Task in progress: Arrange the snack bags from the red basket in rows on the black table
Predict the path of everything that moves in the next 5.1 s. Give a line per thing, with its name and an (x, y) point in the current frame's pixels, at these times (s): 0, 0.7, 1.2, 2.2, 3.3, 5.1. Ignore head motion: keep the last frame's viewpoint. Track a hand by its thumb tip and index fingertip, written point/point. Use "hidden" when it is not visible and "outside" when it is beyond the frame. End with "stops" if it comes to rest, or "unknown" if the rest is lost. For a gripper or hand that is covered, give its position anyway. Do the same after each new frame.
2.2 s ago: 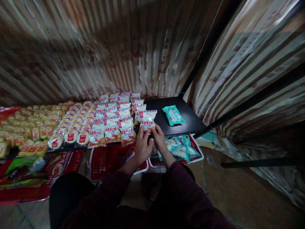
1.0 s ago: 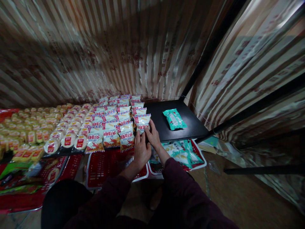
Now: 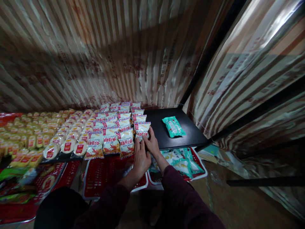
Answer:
white shrimp snack bag with striped edges: hidden hidden hidden (125, 174) (127, 169) (133, 177)
left hand: (147, 153)/(144, 140) (146, 151)/(143, 139) (144, 156)/(145, 143) (123, 178)/(125, 174) unknown

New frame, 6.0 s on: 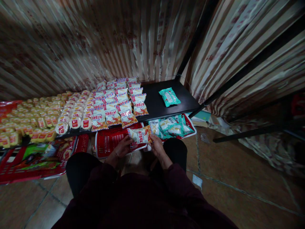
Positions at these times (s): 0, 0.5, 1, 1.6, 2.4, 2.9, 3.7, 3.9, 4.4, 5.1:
white shrimp snack bag with striped edges: (140, 136) (141, 137) (140, 139) (142, 137) (144, 137) (146, 134) (148, 130) (149, 123) (145, 112) (142, 106)
left hand: (133, 141)/(133, 136) (135, 136)/(134, 136) (134, 134)/(136, 136) (135, 128)/(137, 131) (140, 129)/(139, 133) (141, 128)/(140, 134) (143, 127)/(144, 127) (144, 128)/(143, 123) (143, 125)/(139, 114) (139, 123)/(141, 113)
right hand: (149, 135)/(151, 136) (152, 137)/(152, 135) (149, 136)/(147, 136) (149, 138)/(147, 136) (151, 138)/(149, 136) (152, 138)/(151, 134) (153, 131)/(151, 127) (153, 124)/(152, 120) (150, 113)/(150, 109) (147, 108)/(148, 104)

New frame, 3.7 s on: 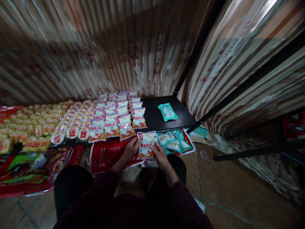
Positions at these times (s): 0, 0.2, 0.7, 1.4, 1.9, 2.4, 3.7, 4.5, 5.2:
white shrimp snack bag with striped edges: (146, 145) (147, 137) (144, 125) (141, 120) stops
left hand: (141, 141)/(142, 141) (142, 142)/(141, 136) (141, 139)/(138, 128) (138, 137)/(140, 126) (139, 133)/(142, 124) (140, 133)/(142, 124) (142, 125)/(145, 116) (143, 125)/(143, 115) (132, 141)/(134, 132)
right hand: (151, 146)/(149, 141) (151, 139)/(151, 134) (149, 127)/(148, 123) (146, 122)/(147, 118) (143, 122)/(147, 116) (142, 118)/(143, 112) unknown

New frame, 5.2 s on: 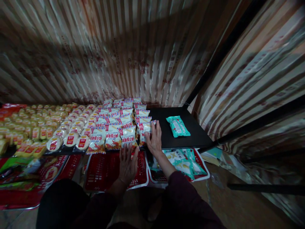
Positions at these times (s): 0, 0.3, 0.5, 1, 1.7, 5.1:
left hand: (135, 158)/(138, 148) (131, 153)/(135, 143) (130, 152)/(135, 142) (132, 153)/(136, 144) (135, 172)/(139, 162) unknown
right hand: (147, 133)/(152, 122) (146, 133)/(151, 123) (146, 134)/(151, 124) (145, 137)/(153, 127) (140, 160)/(143, 149) unknown

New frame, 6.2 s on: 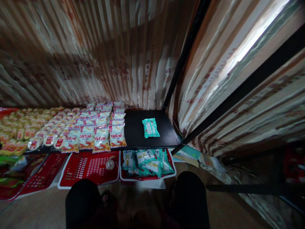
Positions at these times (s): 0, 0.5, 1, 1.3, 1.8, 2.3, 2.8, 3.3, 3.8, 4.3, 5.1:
teal snack bag: (151, 128) (151, 128) (151, 128) (151, 128) (151, 128) (151, 128) (151, 128) (151, 128) (151, 128) (147, 124) (143, 132)

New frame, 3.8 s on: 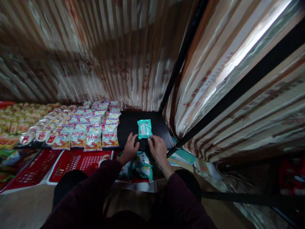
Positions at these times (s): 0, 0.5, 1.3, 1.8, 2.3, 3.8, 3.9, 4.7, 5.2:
teal snack bag: (144, 128) (140, 125) (136, 133) (135, 133) (132, 130) (135, 128) stops
left hand: (137, 143)/(137, 136) (137, 139)/(138, 130) (133, 139)/(129, 129) (132, 131)/(133, 132) (128, 130)/(131, 130) (132, 131)/(132, 133) (131, 130)/(131, 134) (130, 130)/(131, 131) (130, 133)/(130, 131)
right hand: (150, 139)/(150, 137) (144, 130)/(149, 122) (137, 133)/(137, 131) (137, 133)/(136, 133) (137, 136)/(139, 128) (139, 132)/(137, 132) (139, 132)/(137, 132) (138, 133)/(138, 131) (138, 132)/(140, 129)

